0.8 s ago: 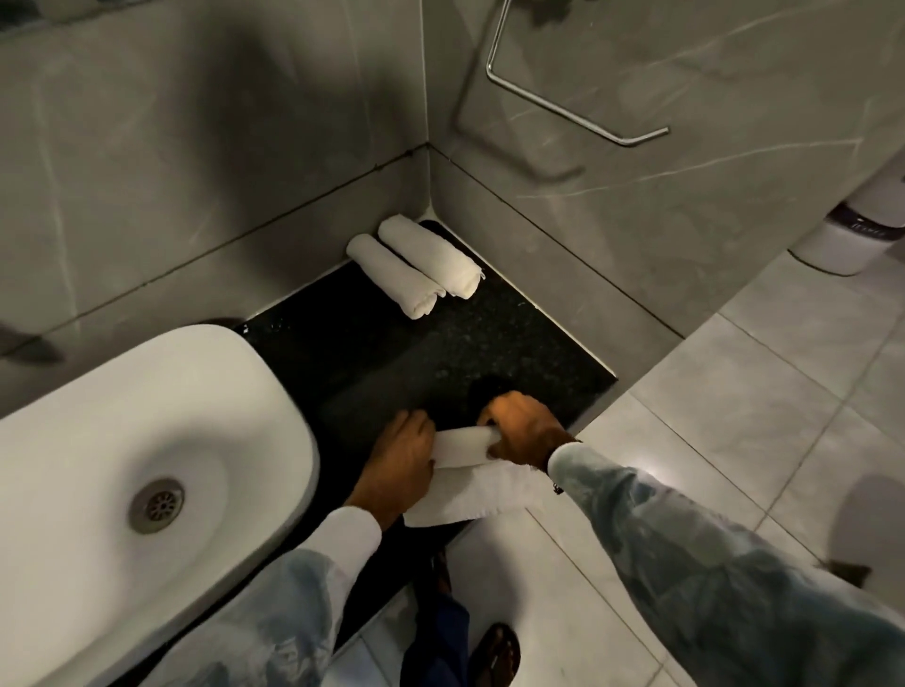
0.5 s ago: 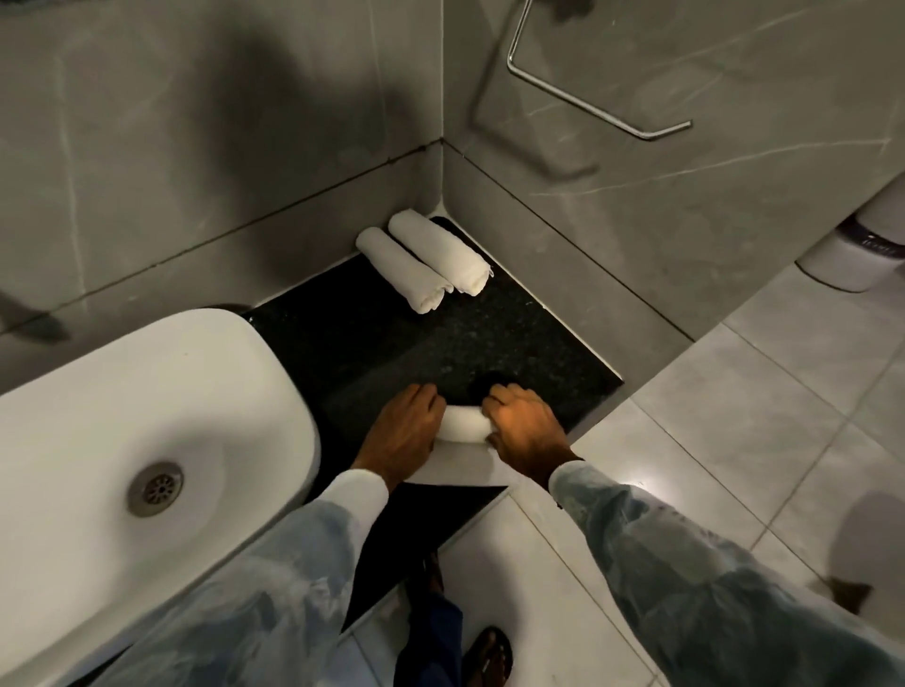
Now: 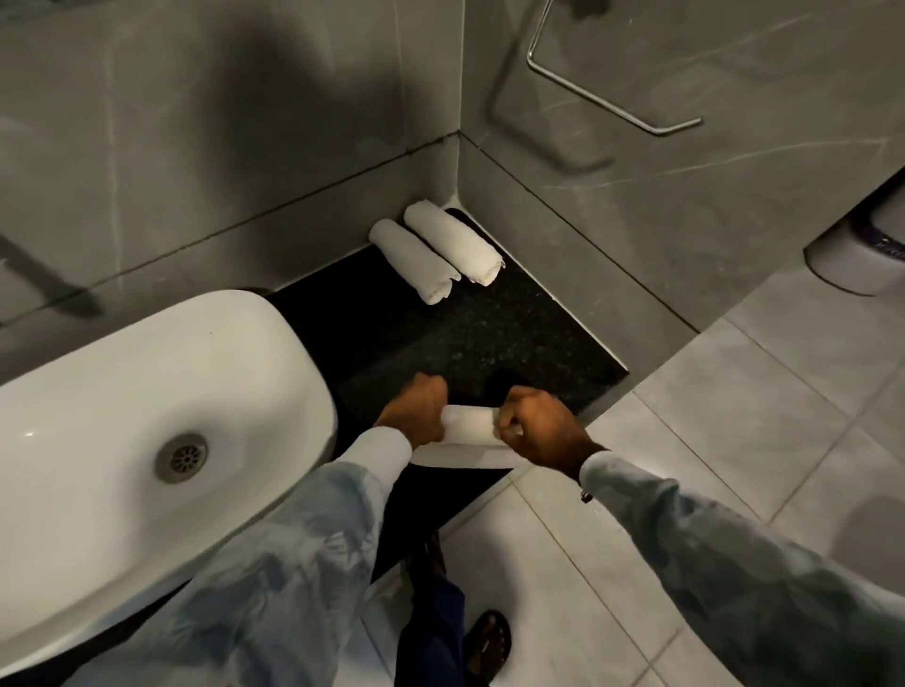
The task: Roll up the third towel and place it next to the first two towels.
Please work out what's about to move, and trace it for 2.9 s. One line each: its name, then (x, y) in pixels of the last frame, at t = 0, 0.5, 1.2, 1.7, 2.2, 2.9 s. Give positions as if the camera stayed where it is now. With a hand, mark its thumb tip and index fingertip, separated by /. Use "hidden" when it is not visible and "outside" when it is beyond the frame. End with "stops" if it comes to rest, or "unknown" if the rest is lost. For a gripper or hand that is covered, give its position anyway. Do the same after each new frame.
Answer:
white hand towel: (471, 429) (471, 457) (450, 440) (379, 299) (383, 272) (387, 266)
left hand: (439, 429)/(438, 400) (436, 477)/(446, 435) (419, 428)/(436, 400) (350, 300)/(365, 288) (379, 230)/(376, 234) (395, 284)/(372, 254)
right hand: (497, 425)/(505, 421) (500, 474)/(496, 441) (459, 472)/(465, 425) (378, 310)/(397, 286) (379, 276)/(398, 270) (437, 251)/(442, 222)

